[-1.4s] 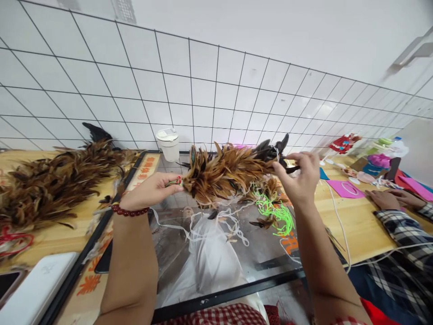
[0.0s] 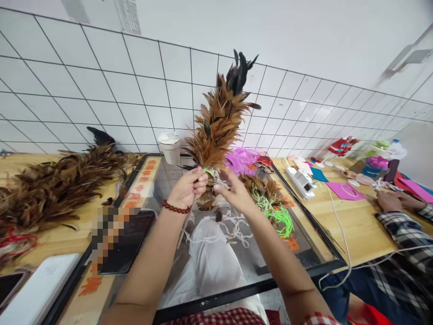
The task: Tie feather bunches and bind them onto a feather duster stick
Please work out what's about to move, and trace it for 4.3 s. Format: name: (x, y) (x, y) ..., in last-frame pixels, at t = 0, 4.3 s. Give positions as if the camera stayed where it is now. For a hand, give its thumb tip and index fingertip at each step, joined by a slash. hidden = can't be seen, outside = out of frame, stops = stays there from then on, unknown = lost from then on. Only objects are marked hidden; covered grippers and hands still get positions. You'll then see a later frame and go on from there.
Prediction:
brown feather duster with black tip: (219, 122) (175, 110)
white binding string: (230, 224) (219, 212)
left hand: (205, 167)/(198, 175) (175, 159)/(182, 158)

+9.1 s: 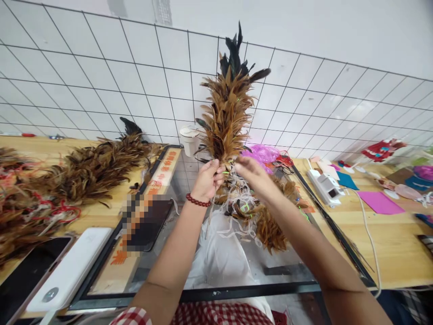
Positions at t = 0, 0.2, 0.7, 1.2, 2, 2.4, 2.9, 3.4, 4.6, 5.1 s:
brown feather duster with black tip: (227, 108) (230, 115) (256, 137) (273, 151) (255, 152) (229, 79) (231, 115) (229, 106) (221, 119) (227, 119)
white binding string: (233, 200) (234, 202) (238, 200) (241, 202) (236, 203) (233, 203) (241, 204) (245, 201) (232, 214) (232, 214)
small brown feather bunch with green tie: hidden hidden hidden hidden hidden hidden hidden hidden (269, 168) (231, 160)
left hand: (224, 157)/(216, 168) (225, 160)/(219, 168) (232, 174)/(233, 176) (237, 180)/(234, 165) (203, 178)/(203, 178) (210, 157)/(201, 167) (214, 160)/(213, 165) (218, 159)/(214, 165) (217, 159)/(218, 164) (222, 160)/(219, 167)
right hand: (231, 169)/(230, 164) (234, 170)/(233, 177) (237, 163)/(238, 167) (226, 156)/(226, 156) unknown

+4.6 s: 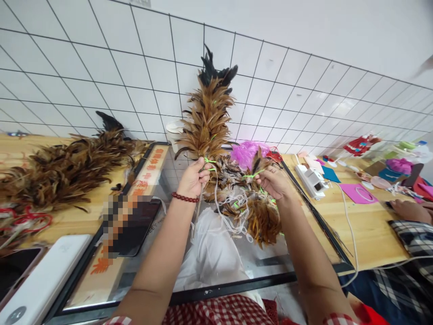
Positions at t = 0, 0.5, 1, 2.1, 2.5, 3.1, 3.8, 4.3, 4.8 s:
brown feather duster with black tip: (208, 115) (215, 115) (219, 116) (246, 130) (263, 138) (236, 166) (215, 148) (162, 76) (161, 57)
white binding string: (225, 212) (225, 212) (225, 212) (229, 195) (235, 196) (243, 199) (233, 197) (239, 197) (223, 196)
small brown feather bunch with green tie: (258, 165) (220, 158) (217, 154) hidden hidden hidden hidden hidden hidden
left hand: (206, 157)/(206, 162) (210, 157)/(208, 165) (216, 160)/(210, 166) (217, 171)/(214, 166) (225, 175)/(220, 163) (191, 178)/(196, 171) (180, 171)/(180, 162) (148, 159)/(138, 153) (169, 147)/(160, 151)
right hand: (257, 171)/(260, 171) (215, 157)/(219, 156) (215, 160)/(217, 160) (214, 155)/(217, 156) (213, 160)/(212, 158) (259, 154)/(262, 152) (250, 147)/(249, 145) (280, 141)/(285, 143) (238, 193)/(234, 192)

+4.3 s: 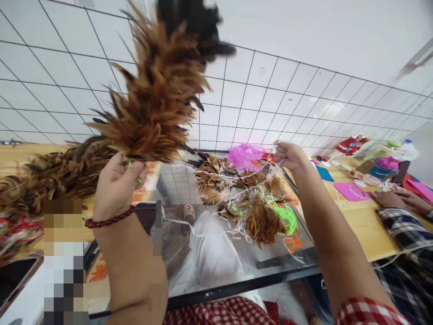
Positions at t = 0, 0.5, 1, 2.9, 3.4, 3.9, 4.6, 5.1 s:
brown feather duster with black tip: (161, 86) (160, 69) (178, 90) (172, 83) (188, 91) (211, 121) (219, 123) (218, 120)
white binding string: (237, 199) (222, 198) (216, 223) (222, 216) stops
small brown feather bunch with green tie: hidden hidden hidden hidden (263, 183) (253, 160) (225, 155) (223, 153)
left hand: (149, 164)/(138, 158) (168, 152)/(159, 156) (184, 151)/(178, 160) (178, 143)/(183, 150) (195, 145)/(197, 154) (211, 159)/(216, 163) (218, 161)/(218, 167) (223, 162)/(216, 167)
right hand: (275, 143)/(279, 145) (236, 195)/(233, 194) (224, 235)/(213, 226) unknown

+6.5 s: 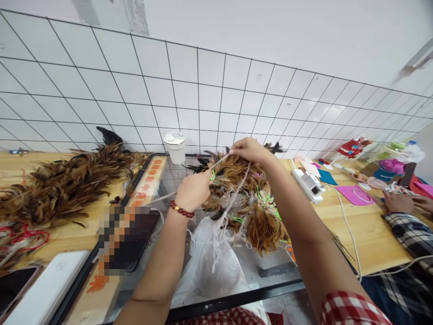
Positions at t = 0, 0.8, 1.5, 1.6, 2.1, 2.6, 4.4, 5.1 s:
brown feather duster with black tip: (240, 168) (194, 125) (206, 110) (202, 111) (196, 115) (188, 117) (237, 127) (218, 124)
white binding string: (229, 208) (229, 216) (222, 226) (220, 224) (234, 217) (230, 224) stops
small brown feather bunch with green tie: hidden hidden hidden hidden hidden (260, 186) (229, 166) hidden
left hand: (208, 182)/(211, 181) (157, 173)/(157, 170) (201, 164)/(196, 169) (198, 163)/(199, 166) (198, 159)/(202, 165) (194, 160)/(199, 164) (230, 172)/(224, 179) (214, 166)/(213, 173)
right hand: (230, 153)/(230, 156) (255, 181)/(259, 182) (211, 177)/(212, 182) (218, 177)/(219, 183) (237, 193)/(234, 195) (261, 190)/(268, 196) (221, 165)/(215, 171) (221, 183)/(220, 187)

